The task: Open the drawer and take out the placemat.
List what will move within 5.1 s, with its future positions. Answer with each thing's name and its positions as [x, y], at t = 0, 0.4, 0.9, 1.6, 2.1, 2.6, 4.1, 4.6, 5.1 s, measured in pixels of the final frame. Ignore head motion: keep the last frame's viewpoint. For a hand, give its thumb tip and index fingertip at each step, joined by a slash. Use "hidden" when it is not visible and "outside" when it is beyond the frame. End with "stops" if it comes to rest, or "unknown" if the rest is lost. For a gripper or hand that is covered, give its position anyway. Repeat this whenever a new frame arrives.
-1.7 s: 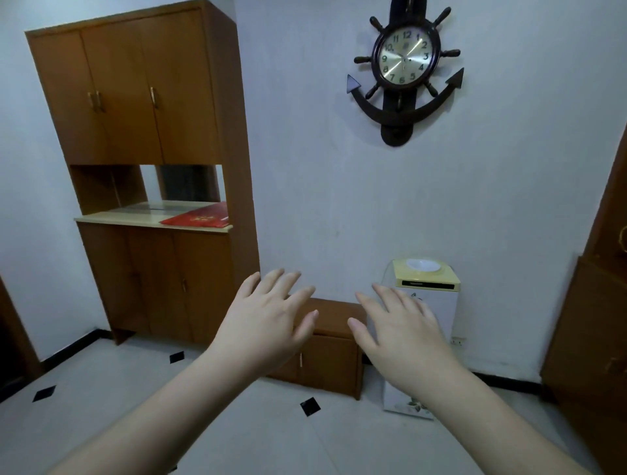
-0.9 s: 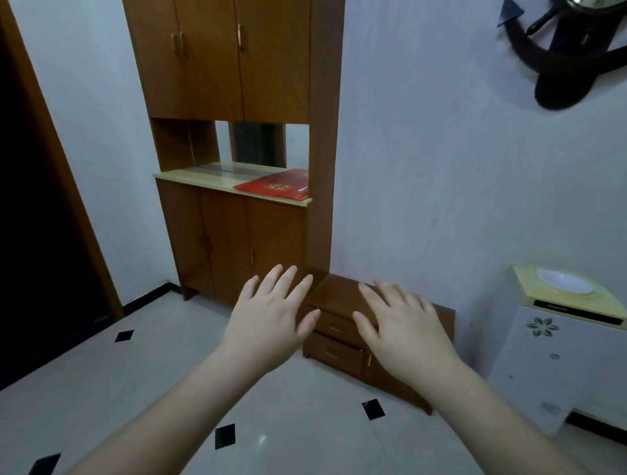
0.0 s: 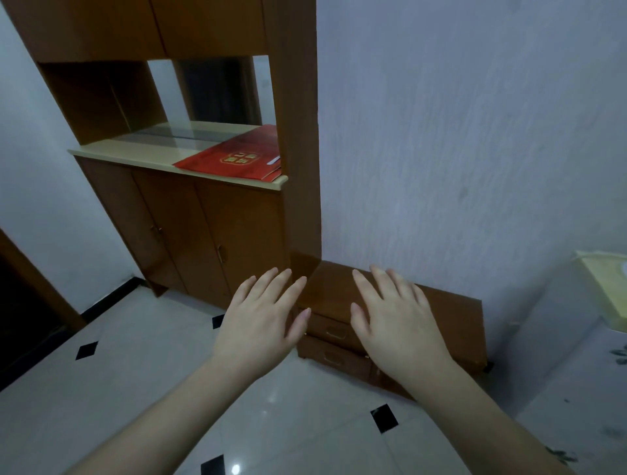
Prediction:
wooden drawer with metal handle: [334, 358] [334, 358] [334, 358] [334, 358] [334, 358] [330, 353] [324, 345] [320, 341] [320, 341]
left hand: [306, 311]/[298, 286] [298, 247]/[297, 232] [293, 233]/[297, 220] [322, 269]/[325, 258] [316, 307]/[320, 299] [310, 326]/[316, 317] [306, 348]/[304, 351] [311, 349]/[309, 350] [316, 352]/[318, 354]
right hand: [355, 301]/[357, 275] [318, 254]/[323, 238] [315, 241]/[322, 228] [337, 264]/[341, 252] [321, 321]/[327, 313] [324, 339]/[332, 331] [327, 369]/[332, 357] [334, 360]/[338, 357] [343, 350]/[344, 355]

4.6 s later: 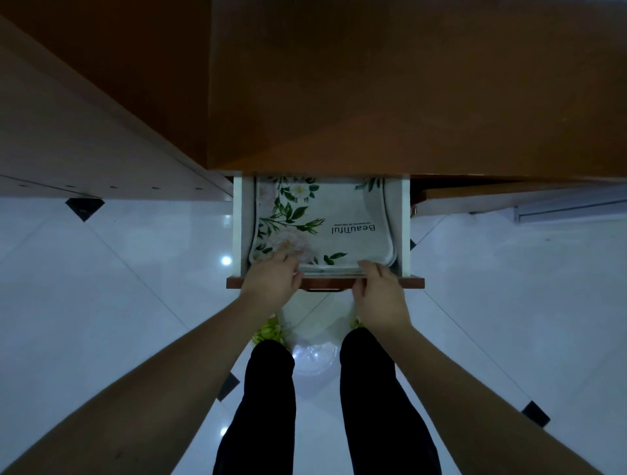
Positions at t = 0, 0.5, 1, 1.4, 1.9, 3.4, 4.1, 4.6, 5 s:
white placemat with pink roses: [322, 219] [323, 222] [322, 215] [326, 206] [330, 219] [329, 272] [396, 248] hidden hidden
stack of placemats with blue wildflower print: hidden hidden [329, 263] [330, 240] [341, 242] [332, 320] [372, 464] hidden hidden
left hand: [300, 268]/[294, 263] [310, 263]/[309, 252] [317, 266]/[308, 246] [301, 259]/[301, 219] [292, 242]/[313, 220] [259, 289]/[261, 295] [159, 297]/[153, 214] unknown
right hand: [360, 280]/[361, 263] [368, 247]/[371, 253] [365, 230]/[366, 234] [371, 222]/[369, 226] [406, 217]/[397, 225] [400, 284]/[398, 292] [593, 312]/[554, 242] unknown

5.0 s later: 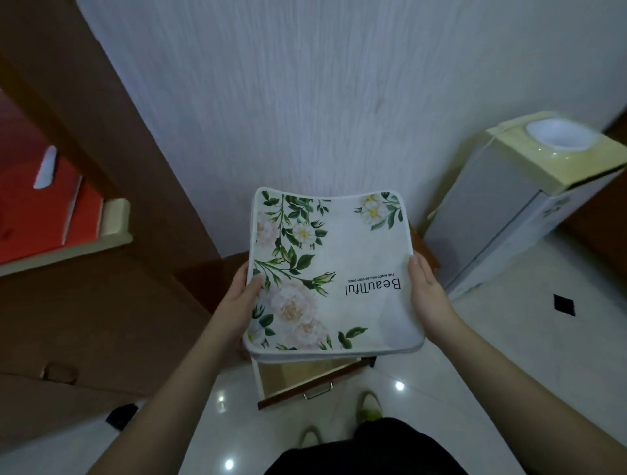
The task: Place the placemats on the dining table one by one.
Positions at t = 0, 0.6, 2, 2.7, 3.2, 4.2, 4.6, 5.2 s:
white placemat with pink roses: [333, 272] [522, 345] hidden hidden hidden hidden hidden hidden
stack of placemats with blue wildflower print: [328, 358] [421, 408] outside hidden hidden hidden hidden hidden
left hand: [261, 275]/[261, 260] [434, 294]/[444, 277] unknown
right hand: [414, 255]/[406, 248] outside unknown

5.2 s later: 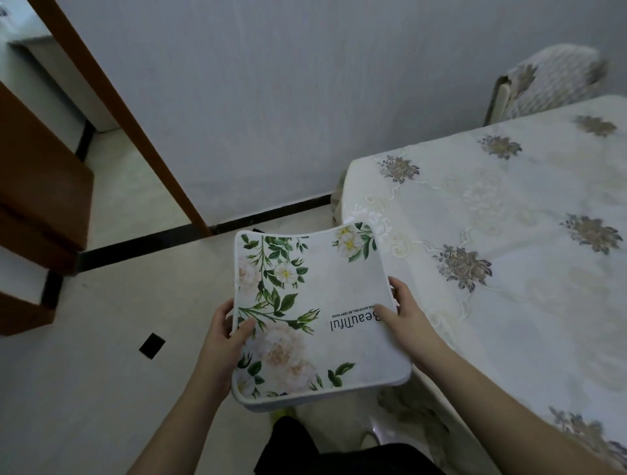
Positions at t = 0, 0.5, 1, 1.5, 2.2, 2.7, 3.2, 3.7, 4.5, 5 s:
white placemat with pink roses: [315, 312] [325, 264] [397, 279] [406, 276] [389, 281] [389, 282] [389, 282] [389, 282] [389, 276] [387, 277]
stack of placemats with blue wildflower print: [313, 399] [286, 321] [346, 313] [348, 297] [327, 287] [327, 292] stops
left hand: [251, 318]/[241, 300] [278, 246]/[276, 228] [358, 244]/[365, 230] [373, 238]/[382, 230] [361, 238]/[377, 230] [363, 247]/[377, 223] [378, 257]/[401, 247] [369, 243]/[386, 229] [360, 235]/[380, 215] [364, 233]/[381, 216]
right hand: [374, 304]/[381, 278] [376, 284]/[392, 269] [437, 320]/[460, 313] [434, 320]/[460, 322] [406, 337]/[433, 337] [403, 334]/[441, 334] [395, 294]/[426, 295] [396, 323]/[434, 329] [402, 326]/[444, 337] [402, 323]/[443, 332]

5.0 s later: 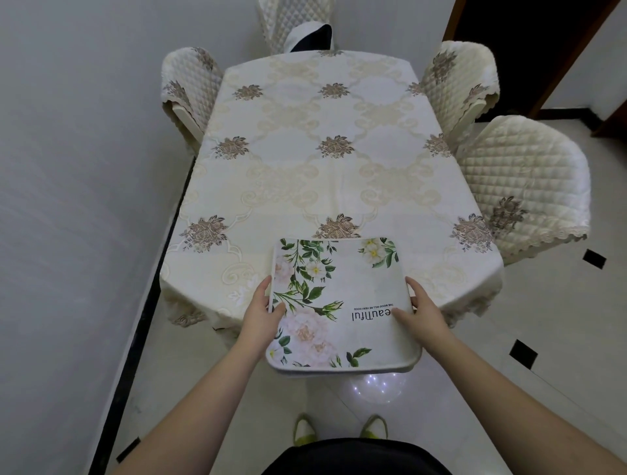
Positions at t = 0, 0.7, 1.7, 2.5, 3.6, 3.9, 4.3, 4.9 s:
white placemat with pink roses: [341, 301] [394, 290] outside outside outside outside outside [592, 100]
left hand: [282, 303]/[269, 276] [325, 270]/[321, 235] [620, 385]/outside outside outside outside outside/[623, 107] [551, 107]/[540, 87]
right hand: [393, 307]/[406, 277] [463, 328]/[497, 293] outside outside outside outside outside outside

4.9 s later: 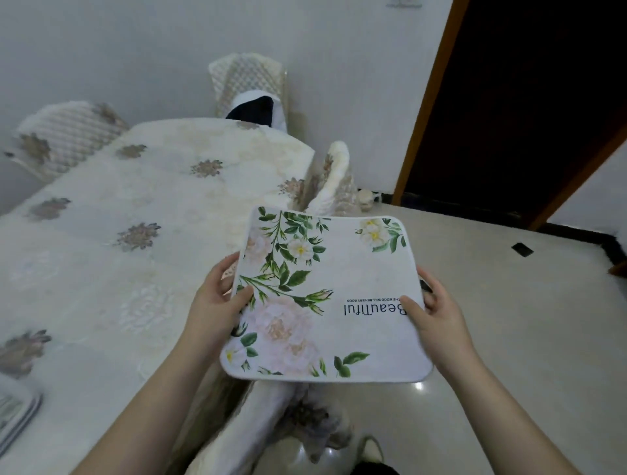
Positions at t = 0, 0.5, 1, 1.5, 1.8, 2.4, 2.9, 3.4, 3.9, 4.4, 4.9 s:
white placemat with pink roses: [327, 292] [268, 293] [147, 344] [137, 341] [145, 327] stops
left hand: [250, 289]/[241, 256] [189, 335]/[163, 309] [62, 424]/[13, 414] [77, 416]/[37, 410] [96, 395]/[59, 392] [103, 395]/[68, 401] [106, 398]/[76, 408] [157, 363]/[131, 361] [148, 390]/[121, 386] [135, 360]/[118, 355] [131, 356]/[105, 350]
right hand: [402, 300]/[412, 269] [328, 265]/[323, 238] [211, 287]/[201, 263] [193, 289]/[186, 279] [190, 276]/[186, 273] [189, 278]/[177, 270] [194, 280]/[184, 275] [178, 354]/[172, 348] [190, 312]/[180, 296] [147, 342]/[132, 332] [166, 284]/[161, 269]

